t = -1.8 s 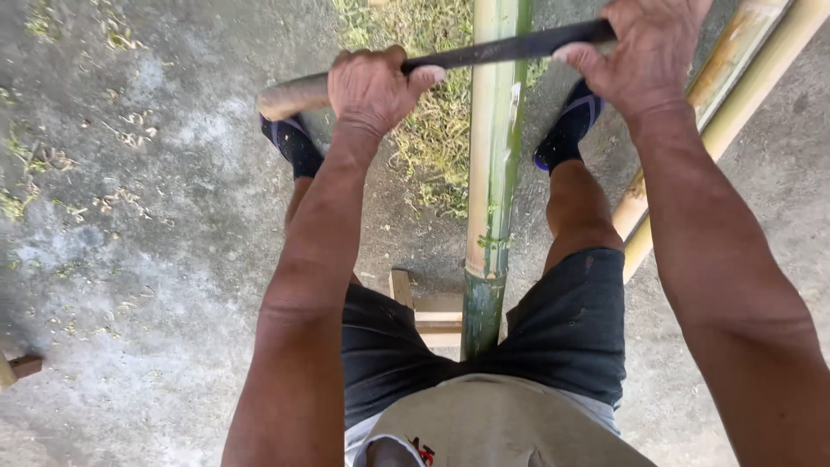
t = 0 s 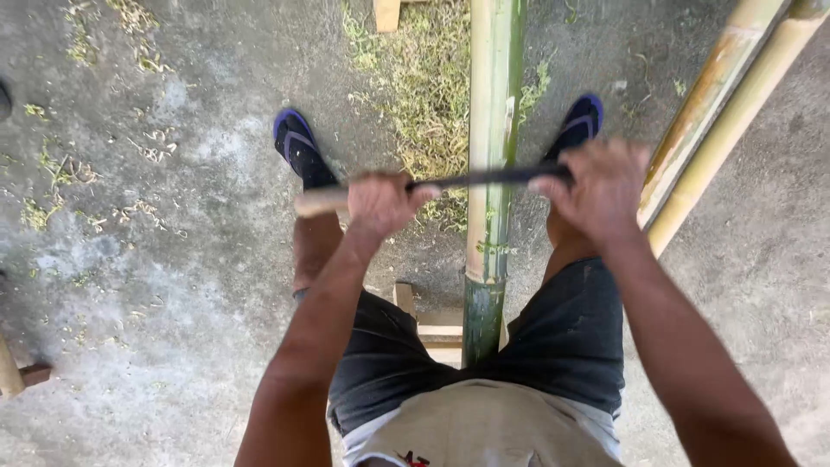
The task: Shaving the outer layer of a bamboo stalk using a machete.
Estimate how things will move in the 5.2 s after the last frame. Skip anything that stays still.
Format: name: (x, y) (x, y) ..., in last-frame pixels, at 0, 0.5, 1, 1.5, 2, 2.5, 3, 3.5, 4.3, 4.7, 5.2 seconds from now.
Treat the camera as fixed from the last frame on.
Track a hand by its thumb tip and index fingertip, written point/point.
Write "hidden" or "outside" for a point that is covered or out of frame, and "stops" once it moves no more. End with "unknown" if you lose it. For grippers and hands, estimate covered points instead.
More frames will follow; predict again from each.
machete with wooden handle: (464, 180) (396, 30) (464, 173) (465, 173) (455, 92) (456, 215) (465, 120) (464, 218) (462, 207) (454, 83) (461, 195)
left hand: (437, 191)/(402, 197) (434, 37)/(399, 47) (435, 191)/(401, 196) (440, 191)/(408, 195) (435, 112)/(401, 114) (426, 224)/(402, 227) (442, 142)/(411, 152) (438, 224)/(407, 233) (439, 214)/(403, 225) (453, 101)/(409, 117) (439, 200)/(402, 212)

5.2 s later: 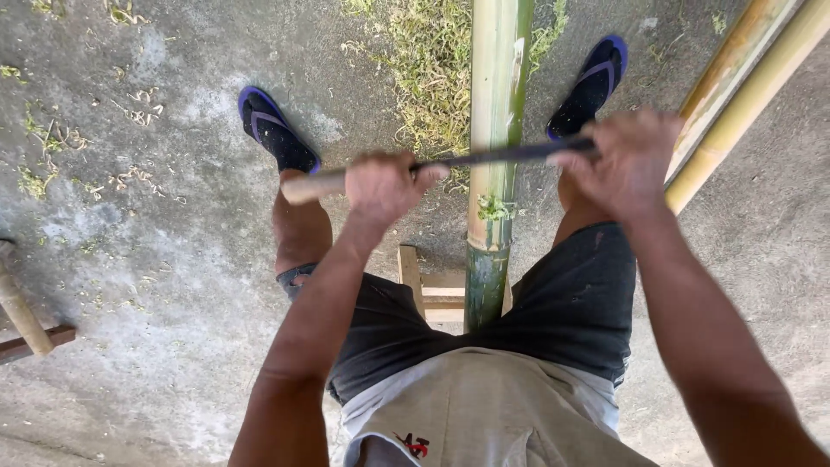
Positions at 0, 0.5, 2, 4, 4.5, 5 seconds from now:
machete with wooden handle: (467, 160) (460, 90) (456, 5) (472, 56) (474, 105) outside
left hand: (442, 166)/(403, 179) (441, 109)/(399, 124) (445, 31)/(416, 26) (457, 70)/(409, 85) (446, 120)/(405, 136) outside
right hand: (556, 158)/(592, 142) (568, 96)/(604, 56) unknown

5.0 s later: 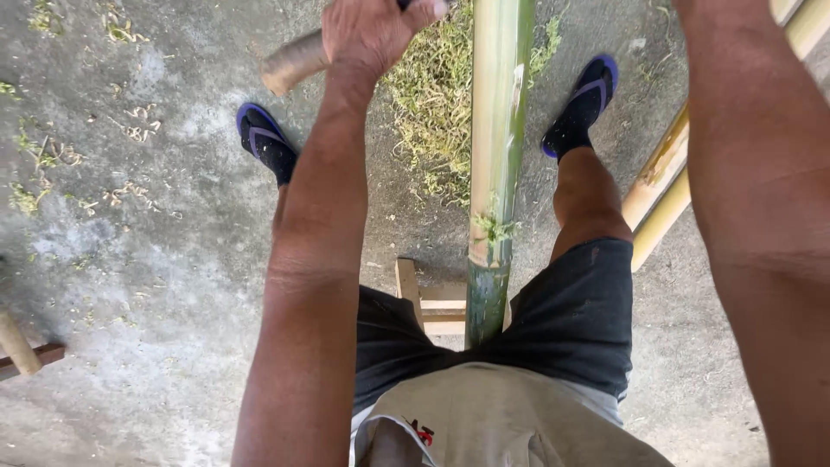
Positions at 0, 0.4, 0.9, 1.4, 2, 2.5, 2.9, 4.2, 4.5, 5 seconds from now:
machete with wooden handle: (405, 4) (465, 185) (467, 182) (469, 249) (474, 210) (469, 265) (462, 282) (477, 283) (471, 284) (463, 260)
left hand: (453, 8)/(401, 0) (447, 204)/(409, 206) (458, 205)/(414, 214) (463, 267)/(426, 262) (468, 236)/(428, 233) (463, 273)/(421, 269) (462, 294)/(421, 288) (465, 304)/(428, 292) (463, 301)/(431, 292) (467, 280)/(429, 281)
right hand: (556, 35)/(587, 11) (546, 192)/(584, 178) (553, 192)/(585, 175) (546, 252)/(579, 236) (555, 218)/(580, 199) (545, 264)/(578, 233) (543, 272)/(563, 247) unknown

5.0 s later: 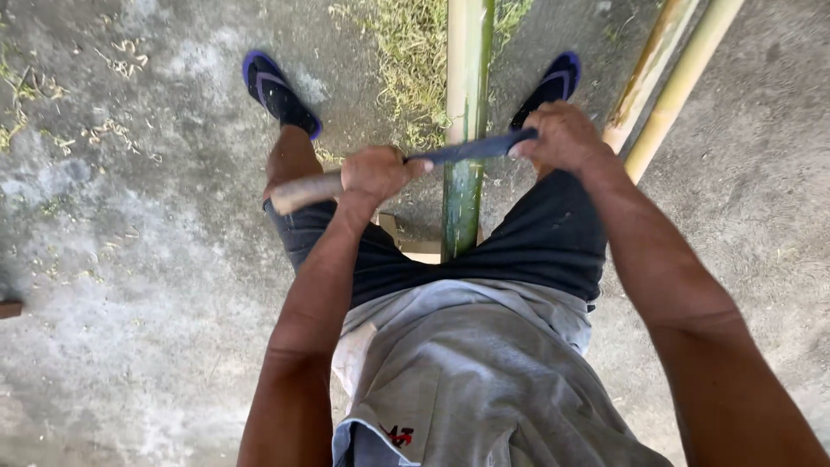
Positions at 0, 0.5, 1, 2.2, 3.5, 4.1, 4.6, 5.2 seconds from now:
machete with wooden handle: (431, 157) (450, 73) (442, 143) (445, 92) (441, 121) (438, 118) (438, 139) (444, 98)
left hand: (433, 165)/(398, 177) (439, 86)/(406, 97) (435, 152)/(401, 160) (423, 107)/(395, 123) (433, 123)/(392, 138) (430, 118)/(393, 131) (427, 142)/(392, 156) (436, 118)/(399, 128)
right hand: (515, 157)/(525, 133) (531, 76)/(561, 54) (513, 143)/(545, 136) (505, 85)/(547, 84) (524, 125)/(542, 112) (510, 119)/(540, 110) (512, 140)/(540, 141) (515, 104)/(544, 104)

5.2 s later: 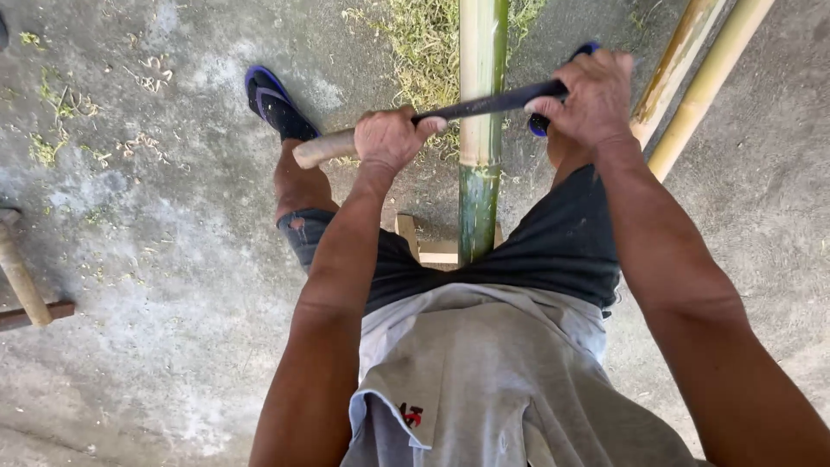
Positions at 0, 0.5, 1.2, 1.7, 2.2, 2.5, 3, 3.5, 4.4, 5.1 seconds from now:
machete with wooden handle: (454, 110) (455, 137) (453, 130) (453, 108) (456, 162) (450, 52) (453, 100) (451, 127) outside (440, 197)
left hand: (446, 132)/(411, 141) (444, 147)/(409, 162) (440, 141)/(408, 154) (441, 137)/(411, 143) (438, 165)/(410, 169) (434, 82)/(403, 99) (443, 120)/(409, 139) (441, 137)/(409, 144) outside/(396, 20) (422, 215)/(394, 219)
right hand: (526, 115)/(558, 111) (526, 137)/(563, 127) (520, 130)/(552, 125) (521, 122)/(556, 103) (519, 148)/(550, 132) (524, 62)/(558, 52) (533, 116)/(560, 95) (518, 131)/(549, 116) outside (526, 193)/(550, 157)

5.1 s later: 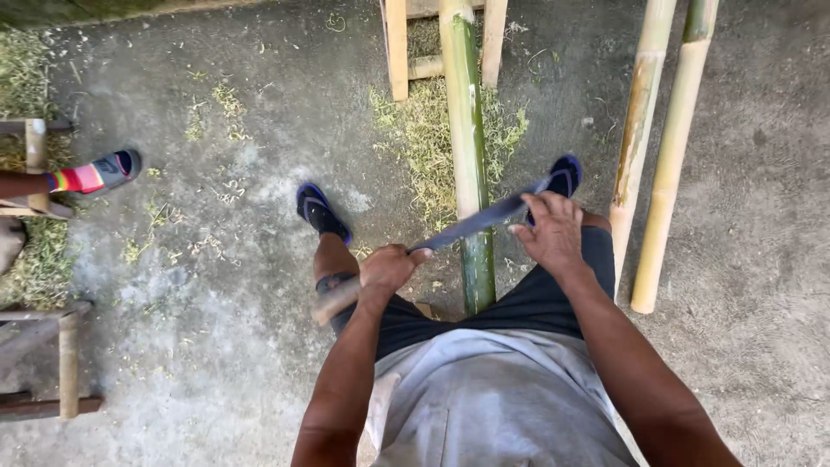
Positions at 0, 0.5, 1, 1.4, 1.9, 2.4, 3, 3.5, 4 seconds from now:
machete with wooden handle: (444, 237) (387, 257) (390, 253) (380, 229) (402, 213) (443, 140) (435, 73) (430, 27) (437, 29)
left hand: (429, 251)/(407, 262) (386, 283)/(378, 299) (390, 279)/(382, 293) (385, 258)/(380, 272) (407, 231)/(402, 240) (440, 211)/(426, 198) (387, 98)/(379, 88) (383, 48)/(374, 45) (385, 44)/(375, 47)
right hand: (514, 231)/(527, 199) (602, 238)/(598, 239) (598, 240)/(594, 242) (593, 238)/(589, 239) (587, 247)/(583, 246) (555, 223)/(551, 221) (501, 56)/(519, 28) (497, 7)/outside (498, 12)/outside

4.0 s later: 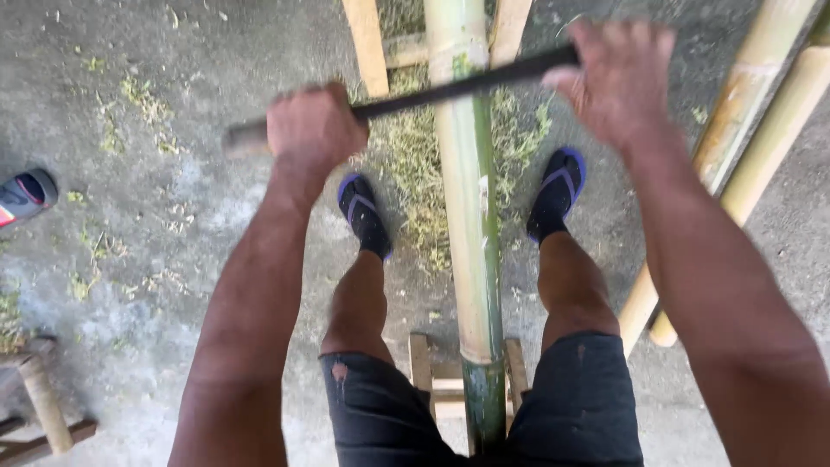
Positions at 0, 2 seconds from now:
machete with wooden handle: (431, 95) (415, 25)
left hand: (349, 115)/(334, 117) (356, 47)/(339, 42)

